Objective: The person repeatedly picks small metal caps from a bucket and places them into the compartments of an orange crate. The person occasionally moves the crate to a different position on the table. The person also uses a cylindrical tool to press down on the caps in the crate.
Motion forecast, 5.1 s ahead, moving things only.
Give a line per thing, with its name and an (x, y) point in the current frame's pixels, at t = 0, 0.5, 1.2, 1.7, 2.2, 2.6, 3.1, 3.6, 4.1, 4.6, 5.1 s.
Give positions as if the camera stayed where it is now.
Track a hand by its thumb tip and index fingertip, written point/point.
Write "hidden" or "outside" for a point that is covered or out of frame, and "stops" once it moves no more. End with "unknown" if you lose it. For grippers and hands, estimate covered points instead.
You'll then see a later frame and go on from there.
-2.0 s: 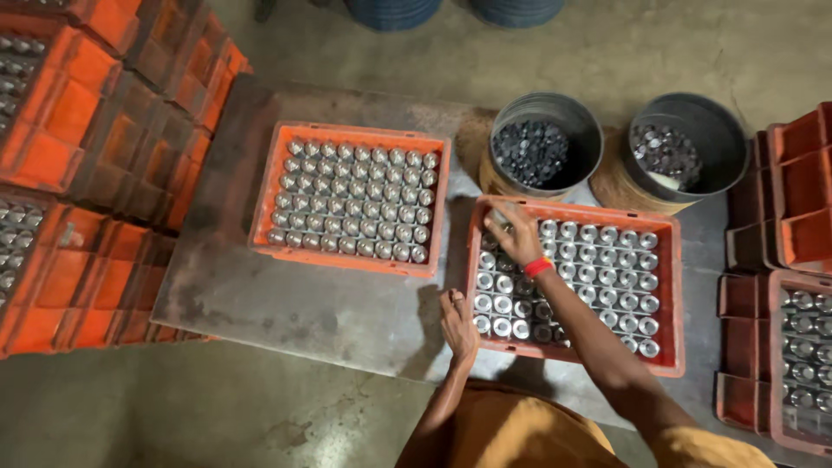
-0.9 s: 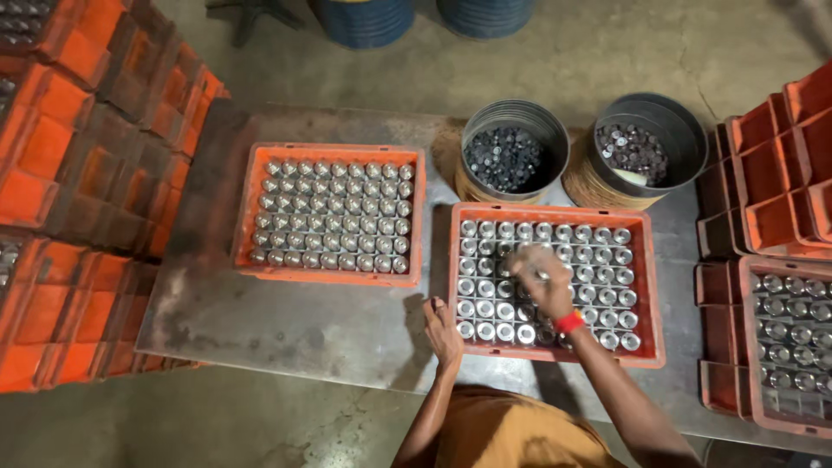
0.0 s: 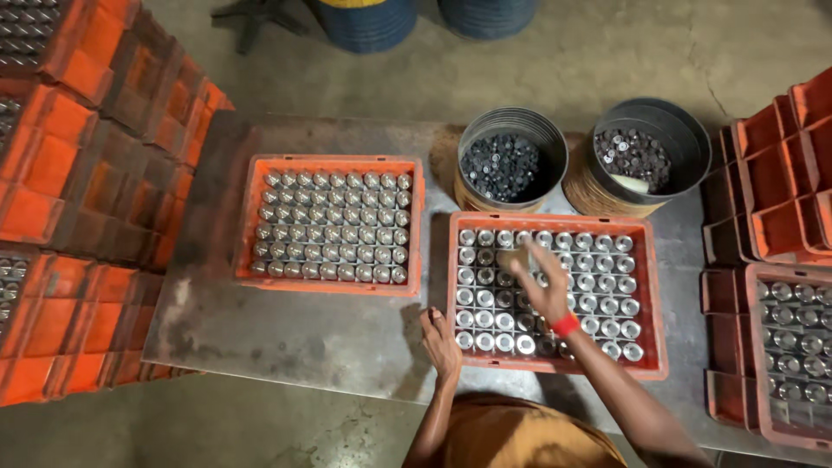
orange crate of metal cylinders: (555, 294) (555, 294) (555, 294) (556, 294) (572, 321) (581, 330) stops
cream cylindrical pressing tool: (517, 260) (532, 259) (509, 190) stops
shiny metal cylinder: (464, 341) (464, 341) (464, 341) (464, 341) (464, 341) (464, 341) (488, 377) (490, 371) (492, 365) (486, 383) hidden
shiny metal cylinder: (485, 342) (485, 342) (485, 342) (485, 342) (485, 342) (485, 342) (485, 342) (511, 380) (555, 372) (511, 385) (511, 382)
shiny metal cylinder: (525, 344) (525, 344) (525, 344) (525, 344) (525, 344) (525, 344) hidden hidden hidden hidden (550, 382)
left hand: (437, 314)/(435, 309) (438, 312)/(435, 307) (444, 311)/(438, 306) (473, 283)/(461, 280) (485, 304)/(469, 310) (491, 322)/(473, 317) (491, 371)/(492, 358) (490, 380)/(489, 373) (495, 357)/(501, 354) (494, 391)/(500, 375) (497, 398)/(504, 375)
right hand: (510, 272)/(517, 250) (519, 256)/(531, 231) (584, 222)/(595, 208) (642, 280)/(641, 288) (658, 311)/(659, 319) (668, 320)/(670, 327) (562, 376)/(562, 360) (515, 396)/(507, 374) (574, 359)/(552, 353) (531, 396)/(523, 380) (556, 394)/(550, 372)

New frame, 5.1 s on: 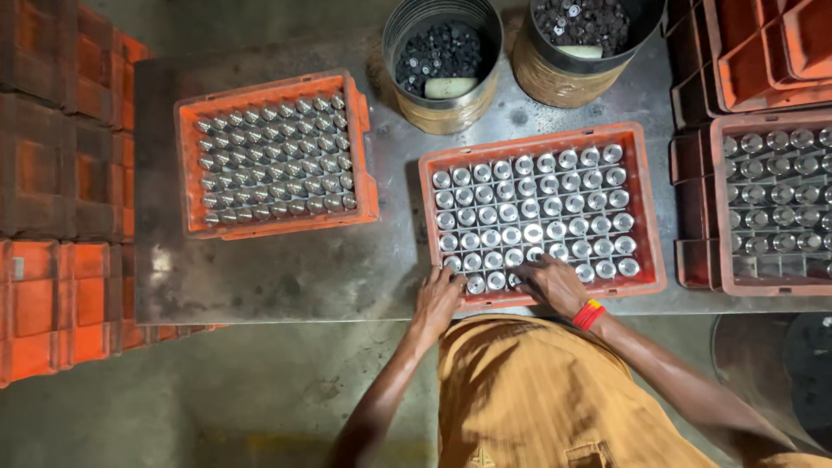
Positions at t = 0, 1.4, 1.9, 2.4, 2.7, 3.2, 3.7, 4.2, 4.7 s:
shiny metal cylinder: (516, 278) (537, 270) hidden hidden hidden (518, 281) stops
shiny metal cylinder: hidden hidden (560, 276) (611, 258) (567, 274) hidden hidden hidden (562, 275)
shiny metal cylinder: (606, 269) (606, 269) hidden hidden hidden (605, 267) (665, 255) (610, 270) (608, 273)
shiny metal cylinder: (628, 266) (628, 266) (628, 266) hidden hidden hidden hidden hidden (683, 256)
left hand: (464, 301)/(468, 279) (508, 284)/(502, 268) (535, 282)/(539, 270) (546, 267)/(547, 254) (545, 294)/(546, 273) (583, 272)/(583, 267) (573, 245)/(574, 245) (578, 270)/(583, 258) (540, 249)/(537, 240)
right hand: (519, 287)/(512, 269) (532, 279)/(529, 262) (563, 282)/(561, 266) (625, 239)/(613, 235) (582, 287)/(573, 272) (607, 277)/(608, 266) (681, 237)/(652, 232) (637, 274)/(618, 262) (677, 243)/(667, 224)

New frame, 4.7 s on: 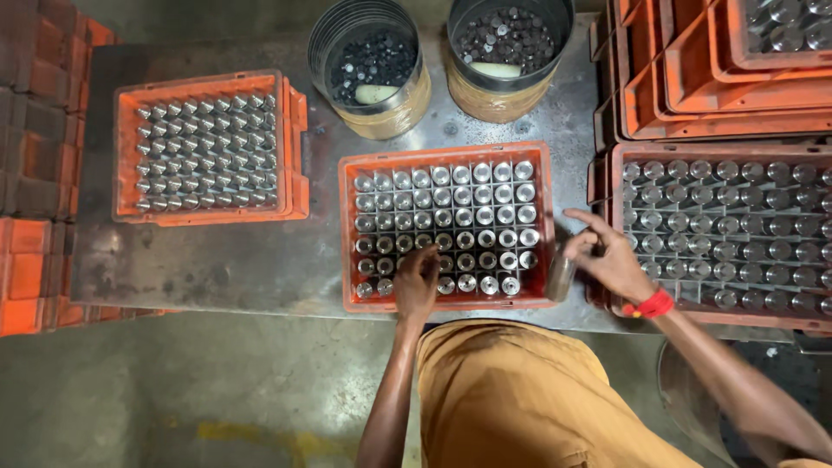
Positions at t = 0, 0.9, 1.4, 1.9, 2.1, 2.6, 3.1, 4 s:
shiny metal cylinder: (562, 273) (517, 279) stops
shiny metal cylinder: (385, 266) (385, 266) (387, 265) (390, 265) (407, 255) (382, 264) stops
left hand: (439, 257)/(437, 247) (360, 264)/(359, 255) (380, 268)/(364, 253) (349, 263)/(351, 251) (353, 259)/(354, 248) (369, 271)/(371, 258) (371, 246)/(358, 236) (363, 235)/(359, 219)
right hand: (565, 261)/(560, 241) (493, 281)/(498, 273) (381, 274)/(382, 265) (395, 259)/(400, 252) (398, 246)/(404, 241) (387, 272)/(382, 254) (383, 255)/(385, 246) (373, 231)/(377, 221)

